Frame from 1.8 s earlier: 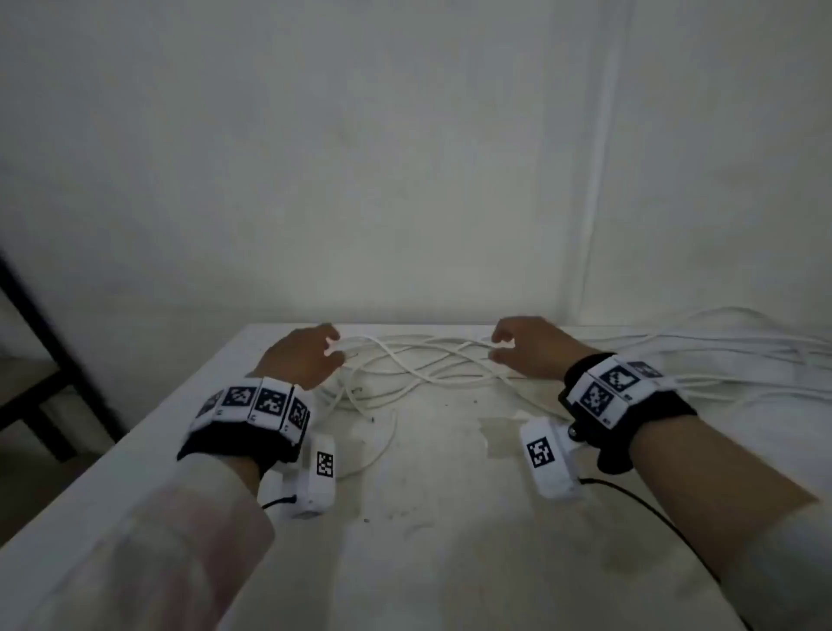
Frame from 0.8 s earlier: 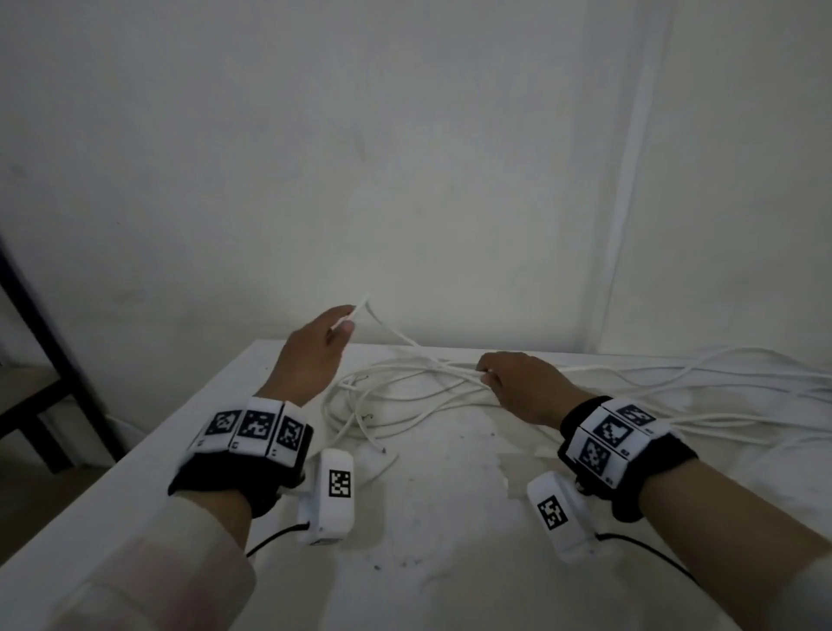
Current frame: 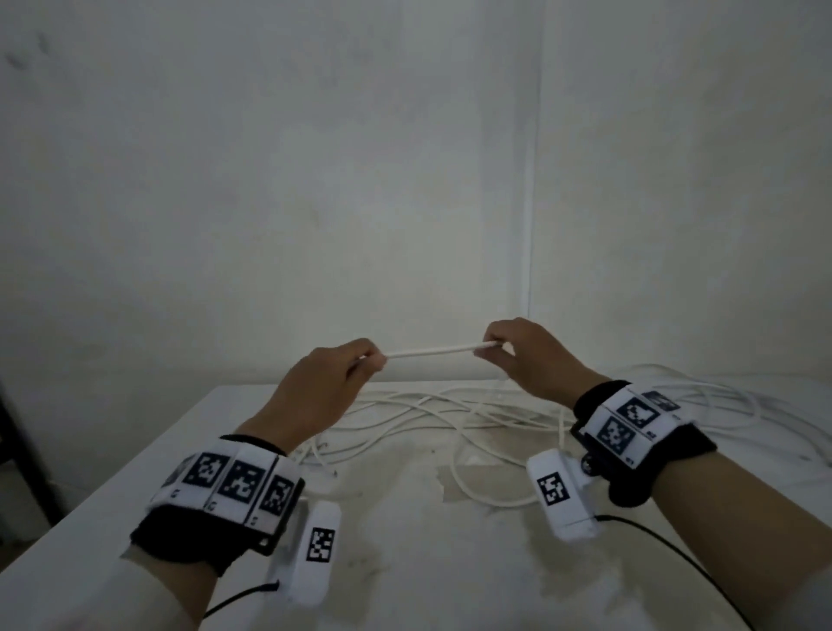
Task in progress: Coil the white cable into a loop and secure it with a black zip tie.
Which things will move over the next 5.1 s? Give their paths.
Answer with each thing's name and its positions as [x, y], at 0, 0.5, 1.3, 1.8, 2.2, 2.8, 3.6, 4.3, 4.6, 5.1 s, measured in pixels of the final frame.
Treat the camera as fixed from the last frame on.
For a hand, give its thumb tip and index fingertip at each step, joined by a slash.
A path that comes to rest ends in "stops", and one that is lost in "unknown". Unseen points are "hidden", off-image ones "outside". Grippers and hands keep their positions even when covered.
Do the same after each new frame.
white cable: [449, 350] [446, 344] [439, 353] [433, 389] [412, 384] [447, 419] [441, 413] [443, 425] [447, 437] [457, 421]
left hand: [381, 350]/[378, 366] [281, 366]/[297, 381] [272, 366]/[280, 393] [312, 338]/[336, 332] [390, 362]/[408, 361] [434, 413]/[430, 439] [416, 398]/[421, 420] [424, 399]/[406, 421] [438, 399]/[433, 429] [437, 395]/[453, 417]
right hand: [473, 347]/[489, 358] [526, 337]/[510, 337] [555, 372]/[557, 379] [503, 434]/[487, 430] [467, 439]/[463, 457] [506, 402]/[485, 394] [483, 399]/[464, 366] [479, 390]/[471, 405] [465, 399]/[452, 399] [487, 381]/[482, 398]

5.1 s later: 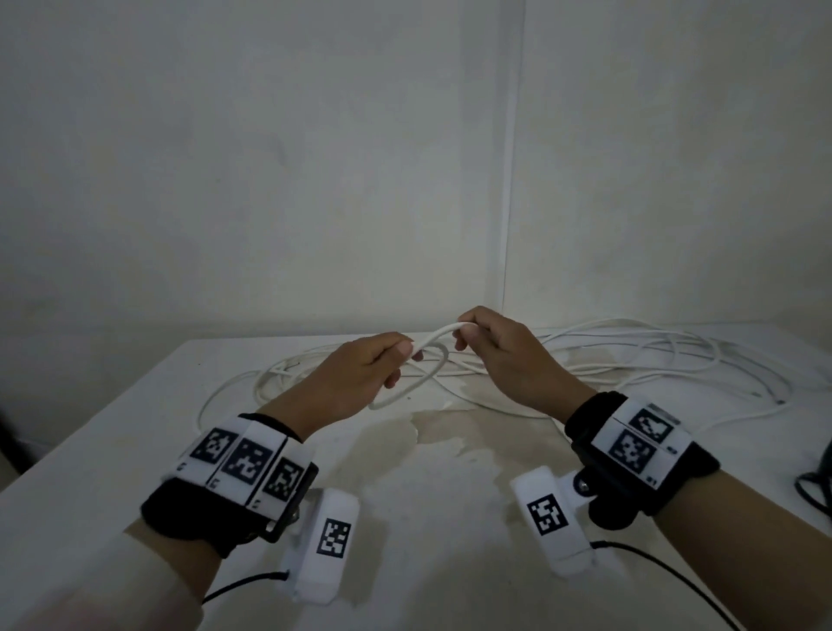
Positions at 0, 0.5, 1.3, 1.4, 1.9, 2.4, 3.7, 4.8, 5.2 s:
white cable: [429, 362] [419, 380] [435, 373] [441, 374] [448, 372] [434, 366] [367, 308] [384, 388] [414, 366]
left hand: [409, 337]/[425, 359] [400, 339]/[421, 372] [390, 336]/[406, 362] [383, 340]/[402, 358] [434, 373]/[411, 352] [401, 349]/[397, 343] [300, 300]/[309, 325] [387, 339]/[397, 366] [394, 335]/[395, 363]
right hand: [460, 323]/[454, 340] [439, 347]/[440, 368] [450, 330]/[453, 368] [459, 331]/[458, 366] [466, 322]/[465, 352] [457, 330]/[453, 361] [509, 330]/[506, 333] [386, 357]/[375, 350] [424, 308]/[428, 319]

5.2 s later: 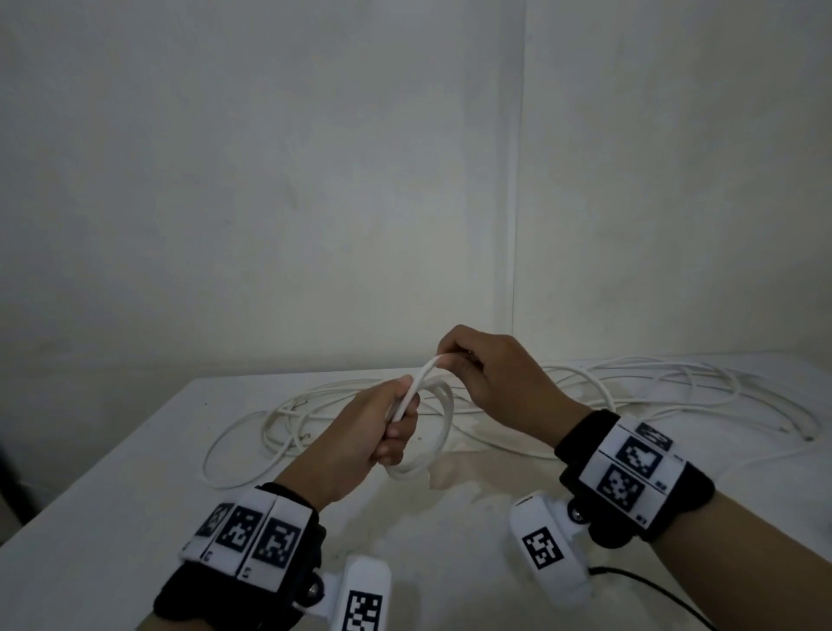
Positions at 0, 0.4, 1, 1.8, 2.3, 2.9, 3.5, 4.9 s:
white cable: [426, 414] [430, 419] [437, 418] [319, 354] [365, 366] [411, 452] [420, 421] [356, 381]
left hand: [406, 380]/[407, 411] [404, 376]/[412, 417] [414, 376]/[411, 407] [264, 330]/[271, 352] [336, 341]/[343, 362] [407, 383]/[406, 411] [389, 373]/[411, 411] [324, 339]/[350, 361]
right hand: [436, 353]/[440, 364] [433, 368]/[439, 385] [443, 360]/[441, 379] [467, 401]/[444, 372] [408, 438]/[408, 443] [402, 407]/[419, 400] [435, 356]/[434, 364] [384, 449]/[387, 456]

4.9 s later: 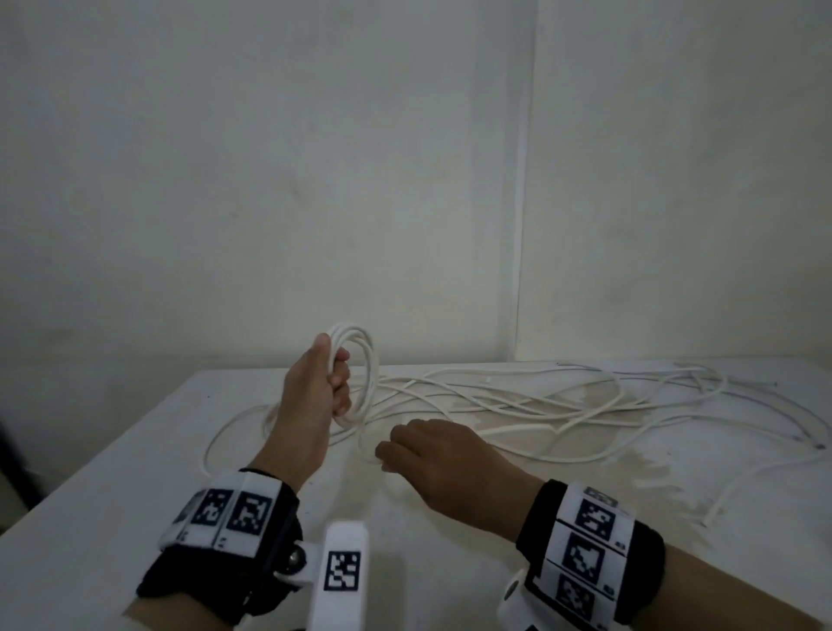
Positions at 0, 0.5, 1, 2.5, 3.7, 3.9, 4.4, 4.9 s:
white cable: [356, 377] [413, 450] [424, 439] [442, 436] [442, 431] [434, 428] [433, 431] [444, 443]
left hand: [325, 335]/[351, 357] [404, 385]/[413, 423] [407, 372]/[419, 417] [402, 376]/[420, 420] [411, 367]/[410, 424] [395, 367]/[398, 421] [393, 372]/[401, 419] [406, 373]/[415, 435]
right hand: [384, 447]/[387, 453] [414, 389]/[412, 390] [432, 364]/[426, 386] [446, 379]/[458, 403] [472, 343]/[466, 360] [475, 355]/[465, 378] [454, 390]/[447, 406] [456, 365]/[446, 393]

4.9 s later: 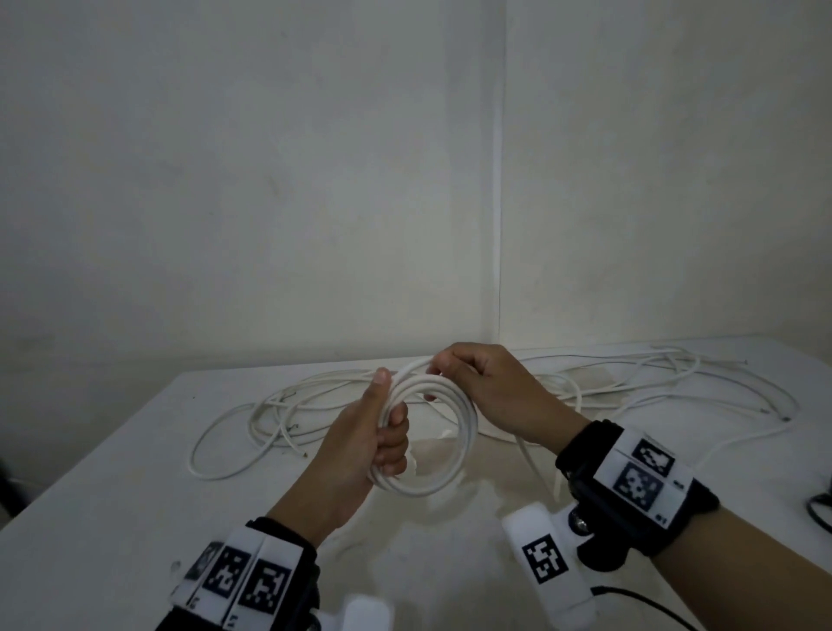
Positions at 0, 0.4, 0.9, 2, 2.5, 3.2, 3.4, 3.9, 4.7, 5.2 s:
white cable: [424, 429] [420, 417] [418, 416] [366, 377] [383, 436] [419, 428] [429, 430] [436, 423] [431, 408] [447, 419]
left hand: [385, 363]/[395, 422] [378, 357]/[394, 408] [377, 361]/[384, 403] [333, 353]/[346, 387] [377, 368]/[403, 399] [383, 364]/[390, 410] [399, 361]/[408, 418] [404, 367]/[416, 410] [390, 360]/[403, 398] [392, 381]/[425, 411]
right hand: [434, 354]/[425, 381] [435, 363]/[445, 399] [443, 361]/[438, 395] [360, 444]/[365, 447] [374, 426]/[378, 409] [420, 398]/[425, 390] [435, 408]/[439, 397] [443, 403]/[443, 389] [452, 385]/[440, 371] [460, 377]/[446, 375]

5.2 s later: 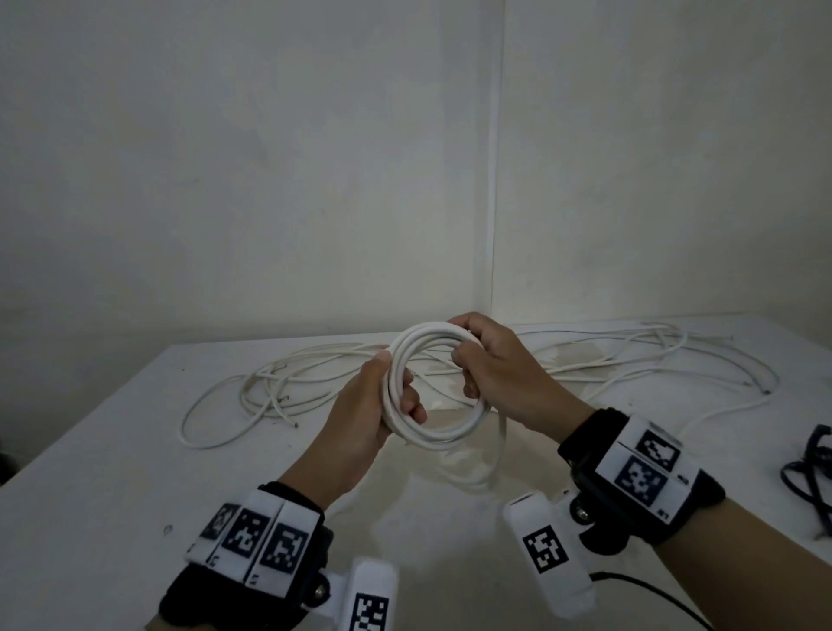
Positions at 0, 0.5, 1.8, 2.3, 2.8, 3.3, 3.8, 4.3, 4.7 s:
white cable: [437, 386] [442, 399] [434, 383] [412, 360] [430, 371] [436, 378] [411, 381] [424, 368] [438, 388]
left hand: [381, 350]/[415, 379] [398, 343]/[427, 387] [390, 295]/[420, 364] [353, 295]/[366, 347] [376, 315]/[393, 362] [381, 322]/[398, 367] [354, 326]/[365, 362] [372, 349]/[401, 375] [424, 339]/[417, 363]
right hand: [450, 346]/[436, 343] [435, 329]/[439, 352] [425, 307]/[428, 330] [469, 331]/[452, 334] [448, 349]/[443, 354] [437, 392]/[447, 374] [442, 425]/[431, 366] [445, 327]/[439, 326] [437, 342]/[428, 342]

